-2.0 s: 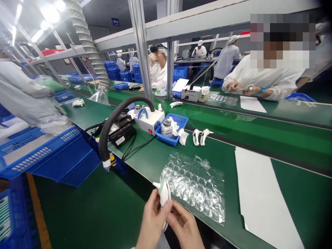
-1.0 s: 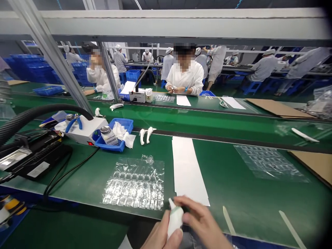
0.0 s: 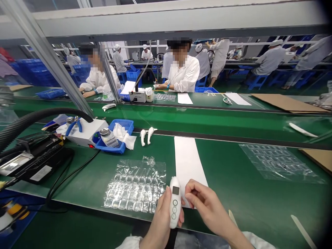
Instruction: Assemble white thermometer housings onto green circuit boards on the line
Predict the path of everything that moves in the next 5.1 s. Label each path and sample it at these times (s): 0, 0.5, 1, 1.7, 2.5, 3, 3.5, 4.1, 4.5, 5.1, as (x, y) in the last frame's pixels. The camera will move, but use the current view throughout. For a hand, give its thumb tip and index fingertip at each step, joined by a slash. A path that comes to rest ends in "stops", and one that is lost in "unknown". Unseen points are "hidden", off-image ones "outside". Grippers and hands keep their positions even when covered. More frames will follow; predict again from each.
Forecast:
white thermometer with pale green tip: (175, 202) (165, 206) (162, 208) (156, 209) (175, 114) stops
white thermometer body with green circuit board: (150, 135) (150, 135) (150, 135) (150, 135) (153, 132) (159, 136) (143, 140) (122, 160) (125, 173) (128, 191)
white thermometer front cover: (302, 131) (302, 131) (302, 131) (302, 131) (302, 131) (302, 131) (302, 131) (302, 131) (235, 121) (205, 125)
left hand: (167, 185)/(182, 201) (162, 187)/(178, 202) (163, 188)/(178, 204) (165, 192)/(172, 209) (157, 138)/(155, 133) (162, 142)/(160, 139) (146, 147)/(145, 148) (125, 161)/(127, 164) unknown
right hand: (186, 190)/(189, 199) (174, 187)/(176, 196) (173, 187)/(175, 195) (166, 196)/(164, 190) (182, 126)/(183, 125) (164, 133)/(165, 140) (155, 145)/(158, 152) (164, 147)/(169, 151) (235, 125)/(240, 126) (214, 124)/(212, 124)

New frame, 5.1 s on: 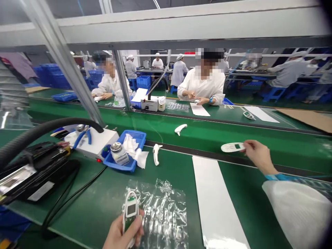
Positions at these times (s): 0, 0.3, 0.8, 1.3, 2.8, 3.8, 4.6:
white thermometer body with green circuit board: (135, 248) outside outside outside outside outside outside
white thermometer front cover: (233, 147) outside hidden hidden hidden hidden hidden
small clear display lens: hidden hidden (171, 219) (177, 225) hidden hidden hidden
right hand: (243, 145)/(239, 145) (176, 207)/(171, 212) (174, 214)/(176, 222) (177, 231)/(178, 240) outside outside outside

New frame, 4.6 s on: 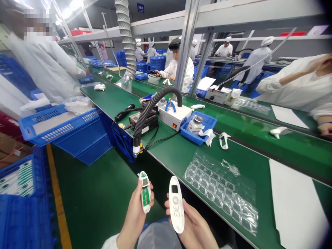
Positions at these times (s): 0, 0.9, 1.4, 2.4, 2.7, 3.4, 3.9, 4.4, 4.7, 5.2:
white thermometer body with green circuit board: (145, 192) (205, 205) (242, 215) outside outside outside outside outside outside outside
white thermometer front cover: (176, 204) (211, 205) (250, 217) hidden hidden outside outside outside outside outside
left hand: (143, 180)/(151, 184) (194, 202)/(187, 192) (213, 208)/(204, 198) unknown
right hand: (182, 199)/(171, 198) (192, 215)/(184, 197) (218, 225)/(202, 202) outside/(301, 241) outside outside (303, 226)/(304, 237) (299, 223)/(298, 233) (296, 222)/(296, 233) (300, 221)/(289, 214)

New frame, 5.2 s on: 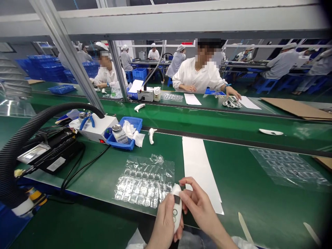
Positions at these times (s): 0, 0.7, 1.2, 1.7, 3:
white thermometer body with green circuit board: (176, 207) (187, 136) (189, 114) stops
white thermometer front cover: (177, 207) (187, 136) (190, 114) stops
white thermometer body with green circuit board: (152, 136) (152, 136) (152, 136) (151, 143) (111, 178)
left hand: (173, 194)/(181, 207) (145, 174)/(147, 168) unknown
right hand: (179, 191)/(178, 186) (196, 132)/(194, 135) (160, 134)/(162, 138) (148, 146)/(151, 150) (154, 155)/(153, 158)

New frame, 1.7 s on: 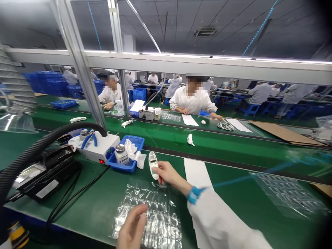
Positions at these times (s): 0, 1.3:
white thermometer body with green circuit board: (154, 165) (109, 210)
left hand: (145, 210)/(147, 205) (115, 209)/(115, 207)
right hand: (152, 169)/(155, 174) (158, 180)/(157, 183)

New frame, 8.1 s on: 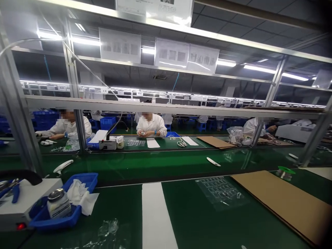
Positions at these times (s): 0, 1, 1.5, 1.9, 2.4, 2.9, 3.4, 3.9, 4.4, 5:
white thermometer front cover: (213, 162) (213, 162) (202, 164) (173, 191) (146, 236) outside outside outside outside hidden

